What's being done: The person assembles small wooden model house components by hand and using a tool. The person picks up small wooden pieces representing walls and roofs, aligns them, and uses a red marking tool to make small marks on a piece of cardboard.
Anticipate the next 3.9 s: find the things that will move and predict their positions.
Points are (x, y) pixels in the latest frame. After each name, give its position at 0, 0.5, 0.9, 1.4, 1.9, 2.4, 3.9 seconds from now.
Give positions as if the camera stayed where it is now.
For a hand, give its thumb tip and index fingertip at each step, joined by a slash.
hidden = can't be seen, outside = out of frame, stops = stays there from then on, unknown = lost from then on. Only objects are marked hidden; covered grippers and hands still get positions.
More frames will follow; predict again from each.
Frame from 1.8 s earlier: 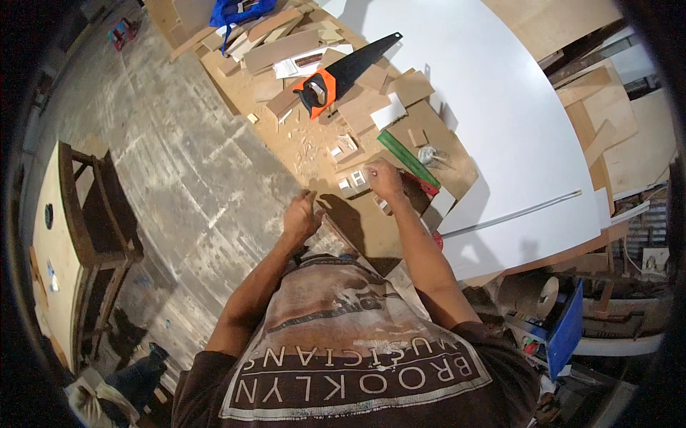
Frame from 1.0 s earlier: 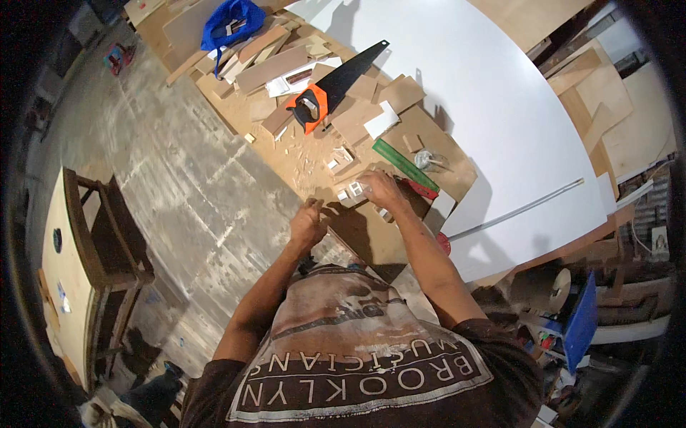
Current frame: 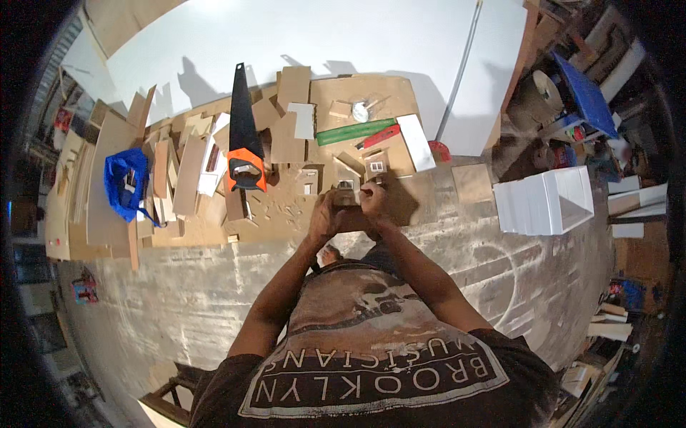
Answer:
left hand: (344, 210)/(335, 188) (347, 210)/(343, 186) (344, 209)/(346, 188) (344, 206)/(345, 186) (344, 205)/(342, 184) (345, 200)/(344, 179) (320, 197)/(318, 193)
right hand: (359, 190)/(360, 186) (353, 195)/(351, 184) (353, 196)/(350, 184) (351, 193)/(349, 183) (359, 194)/(359, 179) (356, 195)/(352, 181) (380, 186)/(383, 182)

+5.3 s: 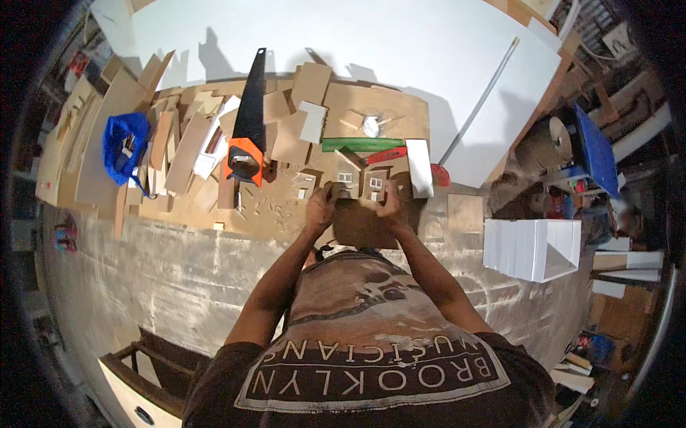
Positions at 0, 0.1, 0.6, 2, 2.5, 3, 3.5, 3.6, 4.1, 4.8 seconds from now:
small model house wall with white door: (305, 186) (305, 186) (303, 188) (281, 237) (251, 274) (253, 266) (233, 272) (230, 271) (221, 272) (241, 246)
left hand: (335, 195)/(335, 185) (334, 201)/(333, 192) (308, 201)/(292, 193) (288, 249)/(283, 237) (263, 281)/(242, 271) (268, 273)/(245, 257) (248, 278)/(226, 264) (246, 279)/(224, 265) (239, 281)/(217, 268) (256, 258)/(235, 240)
right hand: (374, 200)/(381, 181) (376, 200)/(386, 180) (365, 203)/(371, 184) (378, 241)/(397, 225) (350, 236)/(370, 217) (382, 220)/(383, 215) (310, 231)/(332, 207) (296, 226)/(313, 201) (272, 197)/(291, 174) (333, 241)/(356, 225)

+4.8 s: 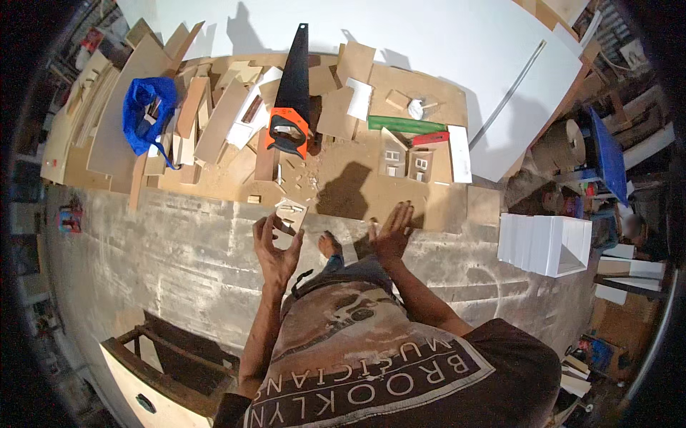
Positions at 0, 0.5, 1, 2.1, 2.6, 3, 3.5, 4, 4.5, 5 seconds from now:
small model house wall with white door: (288, 218) (323, 203) (405, 208) (391, 196) (382, 194) (384, 196) (390, 196) (386, 185) (375, 202) (373, 201)
left hand: (298, 234)/(277, 213) (326, 219)/(313, 197) (405, 220)/(399, 196) (367, 233)/(348, 212) (343, 223)/(341, 221) (378, 201)/(379, 198) (383, 203)/(382, 199) (379, 185)/(378, 187) (368, 201)/(367, 195) (367, 212)/(367, 195)
right hand: (373, 220)/(398, 204) (360, 201)/(360, 187) (419, 208)/(415, 204) (393, 200)/(396, 196) (391, 196)/(397, 196) (395, 195)/(395, 192) (392, 193)/(398, 191) (402, 190)/(402, 172) (384, 210)/(385, 198) (373, 211)/(376, 199)

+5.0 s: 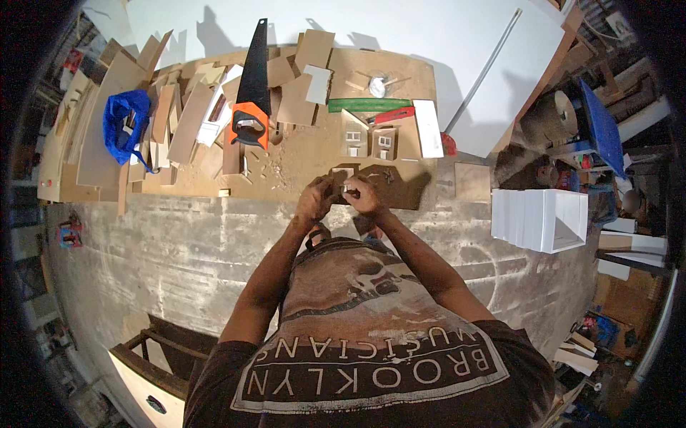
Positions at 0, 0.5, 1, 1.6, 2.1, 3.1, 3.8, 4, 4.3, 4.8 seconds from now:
left hand: (336, 195)/(334, 178) (341, 199)/(339, 176) (345, 193)/(343, 180) (342, 193)/(342, 181) (340, 193)/(341, 182) (341, 189)/(343, 176) (336, 195)/(328, 184) (337, 198)/(329, 183) (335, 197)/(328, 183) (326, 243)/(326, 245)
right hand: (341, 194)/(344, 182) (345, 197)/(346, 179) (347, 196)/(346, 182) (344, 193)/(344, 182) (348, 184)/(350, 183) (349, 185)/(351, 183) (361, 189)/(361, 186) (358, 191)/(351, 183) (364, 189)/(359, 182) (390, 178)/(388, 170)

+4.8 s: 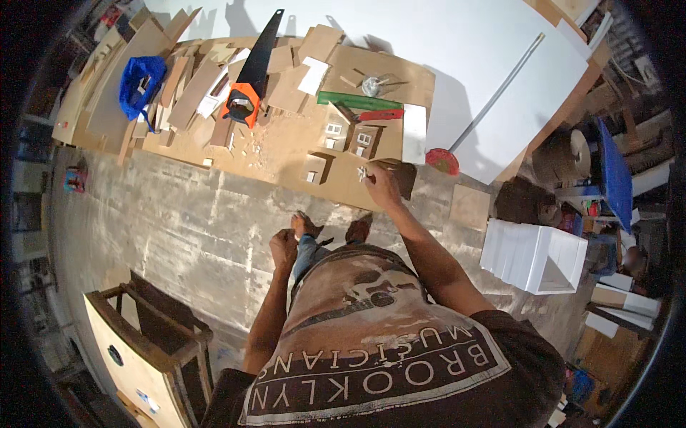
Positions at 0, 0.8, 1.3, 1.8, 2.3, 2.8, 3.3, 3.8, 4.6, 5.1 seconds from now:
tiny wooden trim strip: hidden hidden hidden hidden (383, 185) (379, 192) (370, 203) (374, 173) (360, 178) (359, 150)
wooden glue applicator stick: (387, 83) (387, 83) (387, 83) (387, 83) (387, 83) (387, 83) (387, 83) (387, 83) (371, 84) (382, 77)
left hand: (293, 230)/(293, 232) (351, 189)/(352, 184) (358, 185)/(359, 180) (359, 185)/(357, 181) (354, 179)/(352, 173) (353, 185)/(349, 182) (368, 209)/(370, 196) (377, 178)/(370, 168) (369, 181)/(354, 172) (367, 154)/(354, 145)
right hand: (368, 178)/(368, 169) (376, 179)/(376, 169) (366, 173)/(364, 170) (371, 173)/(371, 168) (387, 186)/(385, 183) (383, 196)/(382, 197) (378, 204)/(372, 204) (384, 167)/(380, 176) (370, 83)/(371, 83) (390, 74)/(389, 78)

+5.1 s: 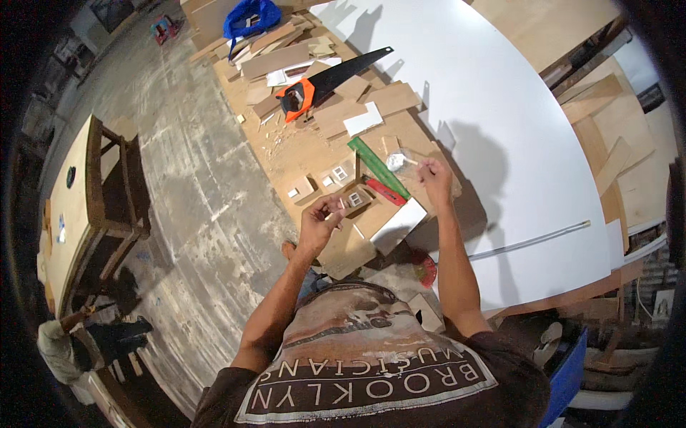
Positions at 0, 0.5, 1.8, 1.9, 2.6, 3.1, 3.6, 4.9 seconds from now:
tiny wooden trim strip: (341, 203) (363, 195) (357, 187) (357, 187) (352, 189) (350, 190) (325, 206) (316, 193)
wooden glue applicator stick: (413, 163) (383, 194) (377, 188) (377, 188) (371, 198) (367, 190) (413, 162) (407, 166)
left hand: (343, 212)/(341, 197) (363, 203)/(364, 187) (355, 195)/(356, 178) (355, 195)/(357, 179) (352, 195)/(352, 178) (349, 197)/(350, 179) (329, 214)/(326, 201) (267, 237)/(260, 221)
right hand: (421, 166)/(418, 168) (397, 204)/(395, 199) (392, 194)/(386, 190) (392, 192)/(386, 189) (387, 199)/(382, 197) (384, 194)/(379, 191) (415, 159)/(416, 159) (313, 193)/(314, 190)

